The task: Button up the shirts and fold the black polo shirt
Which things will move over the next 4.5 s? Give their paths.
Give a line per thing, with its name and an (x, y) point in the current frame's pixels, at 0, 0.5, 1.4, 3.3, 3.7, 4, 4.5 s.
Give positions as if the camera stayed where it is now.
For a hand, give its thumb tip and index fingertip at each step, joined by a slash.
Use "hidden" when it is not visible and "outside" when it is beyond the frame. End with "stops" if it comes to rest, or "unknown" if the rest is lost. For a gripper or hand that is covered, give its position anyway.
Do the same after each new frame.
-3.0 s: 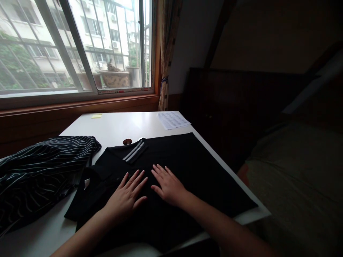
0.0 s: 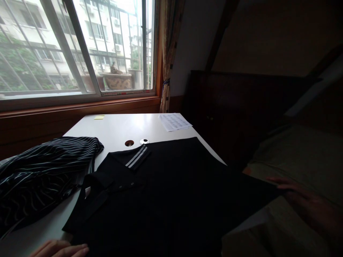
black polo shirt: (161, 198) (156, 177) (149, 167) (147, 173) stops
right hand: (283, 190)/(277, 189) (250, 142)/(246, 142) (159, 145)/(157, 142) (130, 188)/(124, 176) (135, 167)/(130, 160) (138, 158)/(137, 156) (140, 156)/(137, 150)

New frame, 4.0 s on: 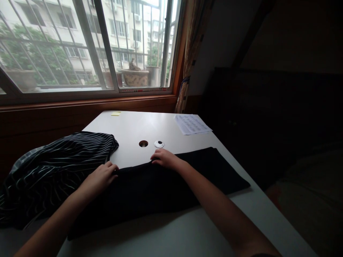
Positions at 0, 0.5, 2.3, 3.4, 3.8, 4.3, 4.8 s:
black polo shirt: (162, 186) (162, 184) (171, 197) (168, 196) (168, 196) (167, 196) (165, 196)
left hand: (116, 174)/(118, 172) (123, 171)/(128, 161) (132, 197)/(135, 194) (158, 169)/(158, 163) (158, 166)/(158, 167) (161, 165)/(162, 162) (201, 178)/(204, 169)
right hand: (153, 163)/(151, 160) (155, 161)/(152, 153) (236, 176)/(236, 174) (215, 156)/(214, 149) (218, 157)/(217, 149) (228, 162)/(229, 154) (235, 172)/(233, 160)

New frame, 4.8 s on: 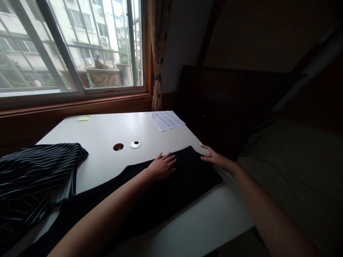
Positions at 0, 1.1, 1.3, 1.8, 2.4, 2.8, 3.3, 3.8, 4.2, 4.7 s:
left hand: (175, 170)/(178, 161) (180, 195)/(182, 178) (169, 197)/(173, 179) (135, 181)/(140, 165) (128, 226)/(135, 200) (117, 223)/(122, 198) (85, 215)/(87, 193) (91, 224)/(96, 199) (127, 222)/(132, 199) (113, 227)/(117, 200)
right hand: (202, 158)/(201, 147) (176, 162)/(175, 152) (180, 159)/(181, 149) (185, 157)/(186, 147) (154, 171)/(154, 157) (134, 188)/(132, 172) (172, 169)/(171, 157) (187, 162)/(186, 153) (135, 214)/(132, 190) (184, 184)/(180, 168)

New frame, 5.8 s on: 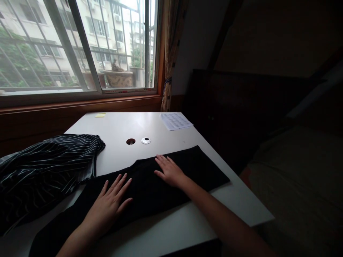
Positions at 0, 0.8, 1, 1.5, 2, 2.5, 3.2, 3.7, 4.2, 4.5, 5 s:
left hand: (129, 200)/(131, 180) (98, 221)/(101, 195) (110, 226)/(115, 202) (112, 215)/(119, 196) (108, 233)/(113, 209) (114, 228)/(119, 203) (142, 226)/(148, 200) (183, 228)/(182, 197) (208, 217)/(205, 191) (218, 214)/(215, 190) (203, 211)/(205, 189)
right hand: (155, 172)/(155, 159) (190, 158)/(192, 148) (182, 174)/(180, 160) (199, 168)/(197, 158) (208, 164)/(205, 159) (211, 164)/(217, 166) (211, 164)/(217, 171) stops

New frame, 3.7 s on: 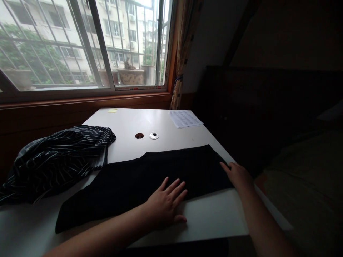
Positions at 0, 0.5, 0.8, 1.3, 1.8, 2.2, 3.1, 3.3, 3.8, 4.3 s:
left hand: (188, 220)/(189, 191) (215, 214)/(213, 188) (226, 213)/(224, 189) (210, 208)/(213, 187) (159, 168)/(164, 158) (159, 169)/(167, 162) (159, 172)/(167, 164) stops
right hand: (222, 164)/(228, 171) (222, 164)/(228, 170) (223, 164)/(228, 171) (223, 164)/(228, 170) (223, 164)/(228, 170) (202, 160)/(202, 152) (202, 153)/(202, 146) (193, 155)/(194, 147) (182, 177)/(184, 163) (216, 171)/(214, 159)

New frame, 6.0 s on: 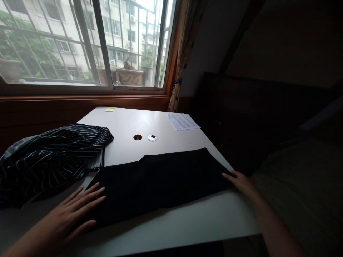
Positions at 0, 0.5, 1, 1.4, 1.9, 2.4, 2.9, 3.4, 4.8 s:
black polo shirt: (155, 183) (171, 183) (147, 187) (144, 190) (146, 190) (171, 183) (173, 183) (172, 183) (172, 186)
left hand: (91, 222)/(105, 200) (90, 211)/(104, 192) (88, 202)/(97, 186) (91, 202)/(99, 187) (91, 201)/(99, 186) (105, 194)/(113, 184) (146, 163)/(146, 163) (150, 164)/(147, 165) (144, 173)/(143, 171)
right hand: (224, 173)/(227, 174) (242, 160)/(240, 164) (148, 171)/(151, 165) (167, 175)/(167, 166) (188, 175)/(184, 161) (196, 170)/(192, 164) (173, 207)/(167, 192) (180, 213)/(175, 205) (190, 218)/(182, 215)

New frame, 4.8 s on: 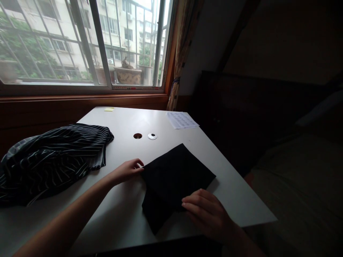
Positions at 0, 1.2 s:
left hand: (145, 170)/(144, 168) (136, 176)/(143, 166)
right hand: (190, 210)/(183, 207) (170, 233)/(172, 228)

